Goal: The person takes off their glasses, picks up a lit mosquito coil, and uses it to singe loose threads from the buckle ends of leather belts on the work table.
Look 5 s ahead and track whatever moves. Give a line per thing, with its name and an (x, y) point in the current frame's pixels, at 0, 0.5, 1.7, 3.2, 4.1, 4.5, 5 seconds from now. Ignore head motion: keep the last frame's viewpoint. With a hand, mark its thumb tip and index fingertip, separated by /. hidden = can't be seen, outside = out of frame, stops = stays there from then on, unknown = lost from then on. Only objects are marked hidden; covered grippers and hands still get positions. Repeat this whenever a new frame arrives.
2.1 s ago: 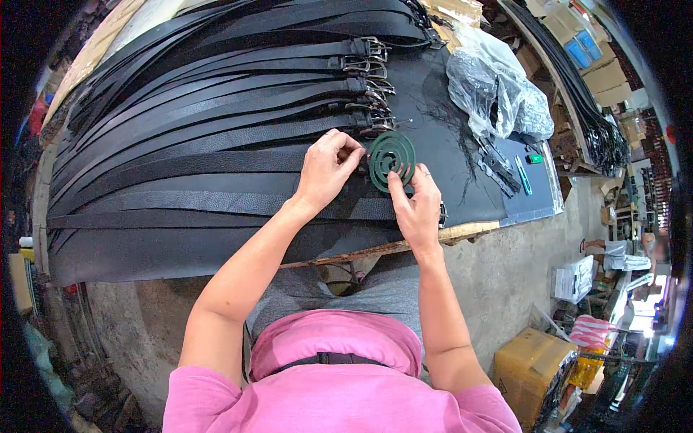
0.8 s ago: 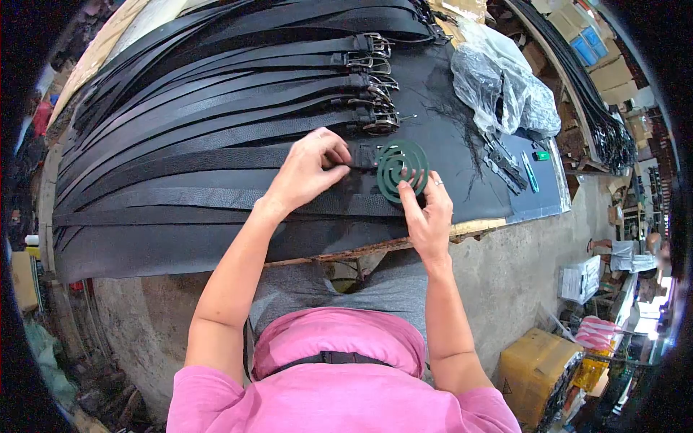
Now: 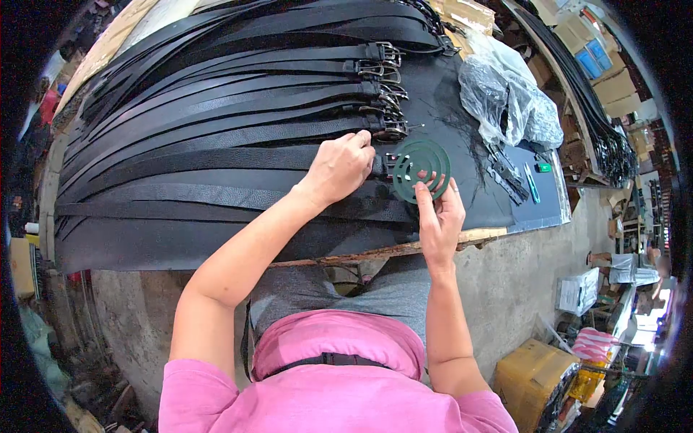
green spiral mosquito coil: (421, 171) (388, 158) (426, 172) (413, 162) (401, 171) (398, 173) (411, 165)
black leather belt with metal buckle: (233, 158) (226, 159) (232, 158) (238, 166) (233, 172) stops
left hand: (368, 161)/(367, 155) (354, 154)/(350, 149) (353, 175)/(357, 157) (382, 157)/(373, 157) (363, 162)/(355, 163) (362, 162)/(355, 164) (362, 160)/(359, 150)
right hand: (422, 186)/(420, 178) (391, 172)/(392, 167) (425, 187)/(425, 179) (416, 176)/(415, 173) (406, 186)/(405, 178) (402, 187)/(401, 179) (413, 179)/(412, 174)

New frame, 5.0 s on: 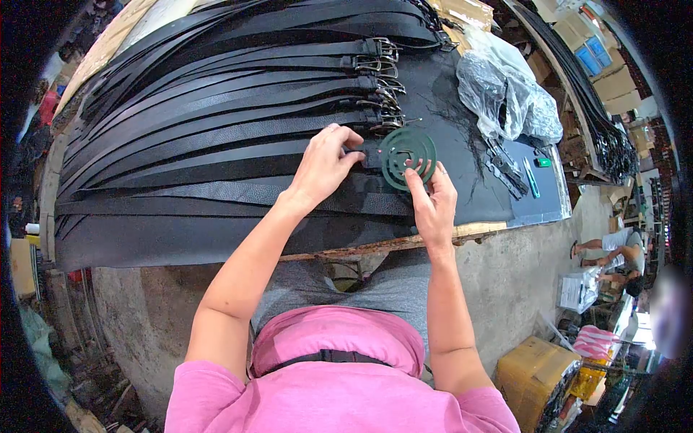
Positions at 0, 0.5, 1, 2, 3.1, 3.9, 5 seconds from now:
green spiral mosquito coil: (408, 158) (392, 154) (404, 155) (425, 171) (415, 171) (401, 169) (488, 181)
left hand: (359, 154)/(356, 144) (360, 147)/(353, 146) (358, 146)/(350, 140) (383, 165)/(381, 160) (359, 189)/(355, 182) (353, 185)/(357, 168) (380, 160)/(379, 152)
right hand: (410, 172)/(409, 167) (396, 166)/(396, 161) (407, 169)/(405, 163) (427, 184)/(426, 179) (418, 184)/(418, 177) (407, 181)/(408, 175) (487, 194)/(483, 187)

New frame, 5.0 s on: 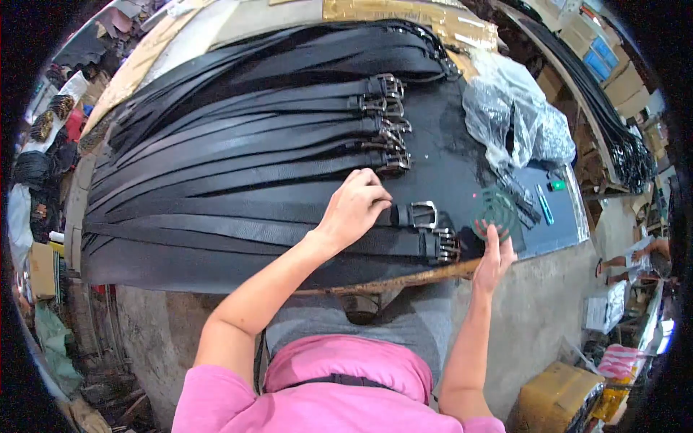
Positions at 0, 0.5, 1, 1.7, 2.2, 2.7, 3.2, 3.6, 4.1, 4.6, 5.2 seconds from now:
green spiral mosquito coil: (495, 214) (478, 204) (407, 155) (384, 164) (384, 165) (407, 133) (389, 137) (382, 141) (378, 143) stops
black leather belt with metal buckle: (247, 139) (247, 139) (247, 139) (247, 139) (247, 139) (237, 143) (235, 146) stops
left hand: (385, 202)/(384, 194) (363, 171)/(362, 158) (367, 169)/(363, 164) (354, 163)/(352, 160) (354, 164)/(352, 161) (358, 139)/(351, 119) (358, 147)/(355, 137) (352, 147)/(349, 141) stops
right hand: (494, 228)/(490, 220) (472, 219)/(469, 215) (407, 171)/(404, 171) (389, 177)/(388, 169) (390, 177)/(389, 170) (405, 145)/(404, 142) (391, 152)/(392, 147) (384, 156)/(386, 150) (379, 157)/(383, 148) unknown

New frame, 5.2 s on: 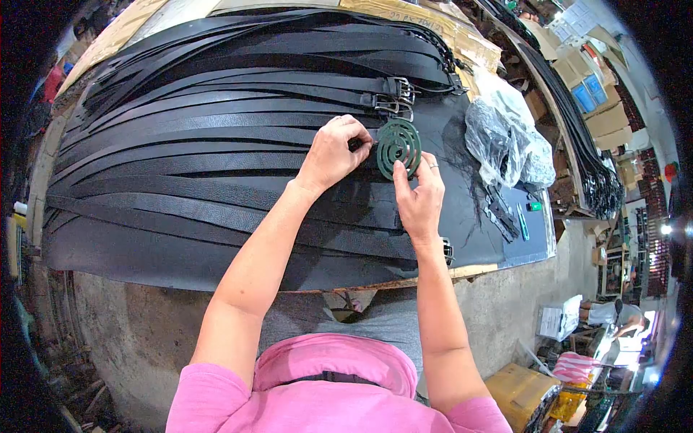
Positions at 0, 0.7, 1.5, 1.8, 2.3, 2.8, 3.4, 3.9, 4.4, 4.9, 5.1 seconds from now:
green spiral mosquito coil: (398, 149) (516, 219) (536, 264) (505, 204) (423, 128) (415, 130) (413, 129) (411, 128) (414, 141) stops
black leather belt with metal buckle: (227, 121) (268, 128) (252, 122) (246, 119) (235, 118) (231, 119) stops
left hand: (366, 145)/(364, 137) (380, 152)/(370, 140) (398, 121)/(379, 123) (396, 124)/(389, 118) (384, 129)/(380, 123) (383, 127)/(379, 126) (383, 127)/(379, 126) (383, 126)/(378, 123) stops
right hand: (399, 164)/(405, 156) (531, 230)/(521, 224) (535, 273)/(529, 272) (506, 221)/(500, 215) (426, 136)/(428, 138) (417, 140)/(426, 147) (415, 139)/(424, 144) (415, 137)/(424, 142) (417, 152)/(423, 153) stops

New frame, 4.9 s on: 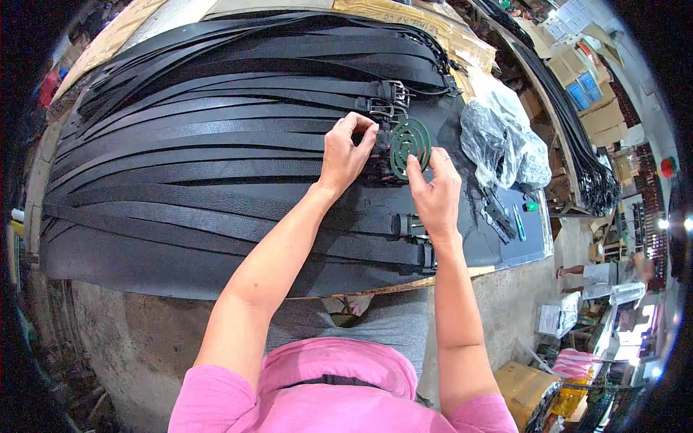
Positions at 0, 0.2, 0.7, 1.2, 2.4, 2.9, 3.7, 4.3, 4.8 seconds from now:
green spiral mosquito coil: (410, 148) (410, 149) (428, 141) (410, 125) (386, 129) (477, 175) (476, 239) (449, 233) (440, 233)
black leather belt with metal buckle: (222, 128) (222, 128) (219, 126) (213, 129) (202, 132) (232, 136) (285, 192) (282, 192) (276, 193)
left hand: (377, 126)/(370, 125) (376, 126)/(370, 126) (362, 119)/(352, 104) (367, 126)/(360, 123) (363, 121)/(355, 122) (368, 148)/(364, 129) (405, 232)/(407, 220) (409, 223)/(409, 214) (406, 213)/(400, 208)
right hand: (413, 159)/(420, 160) (412, 158)/(419, 160) (428, 153)/(431, 149) (409, 138)/(414, 140) (387, 137)/(396, 139) (477, 190)/(476, 190) (472, 251)/(468, 247) (449, 241)/(444, 237) (440, 244)/(439, 240)

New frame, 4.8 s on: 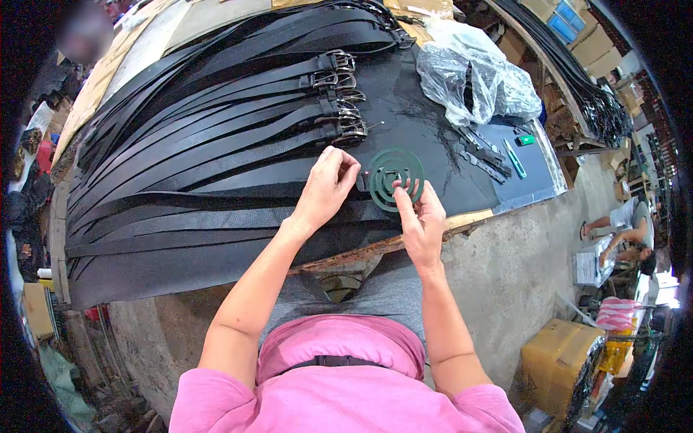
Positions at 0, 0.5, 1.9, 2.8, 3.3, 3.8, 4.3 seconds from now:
green spiral mosquito coil: (396, 180) (388, 179) (409, 192) (413, 177) (408, 175) stops
left hand: (358, 168)/(351, 165) (358, 168)/(350, 167) (372, 180)/(367, 176) (371, 172)/(361, 166) (374, 179)/(364, 173) stops
right hand: (399, 192)/(397, 187) (390, 190)/(393, 187) (413, 203)/(414, 198) (416, 187)/(413, 185) (412, 185)/(414, 188) (409, 184)/(410, 186) (407, 184)/(408, 184)

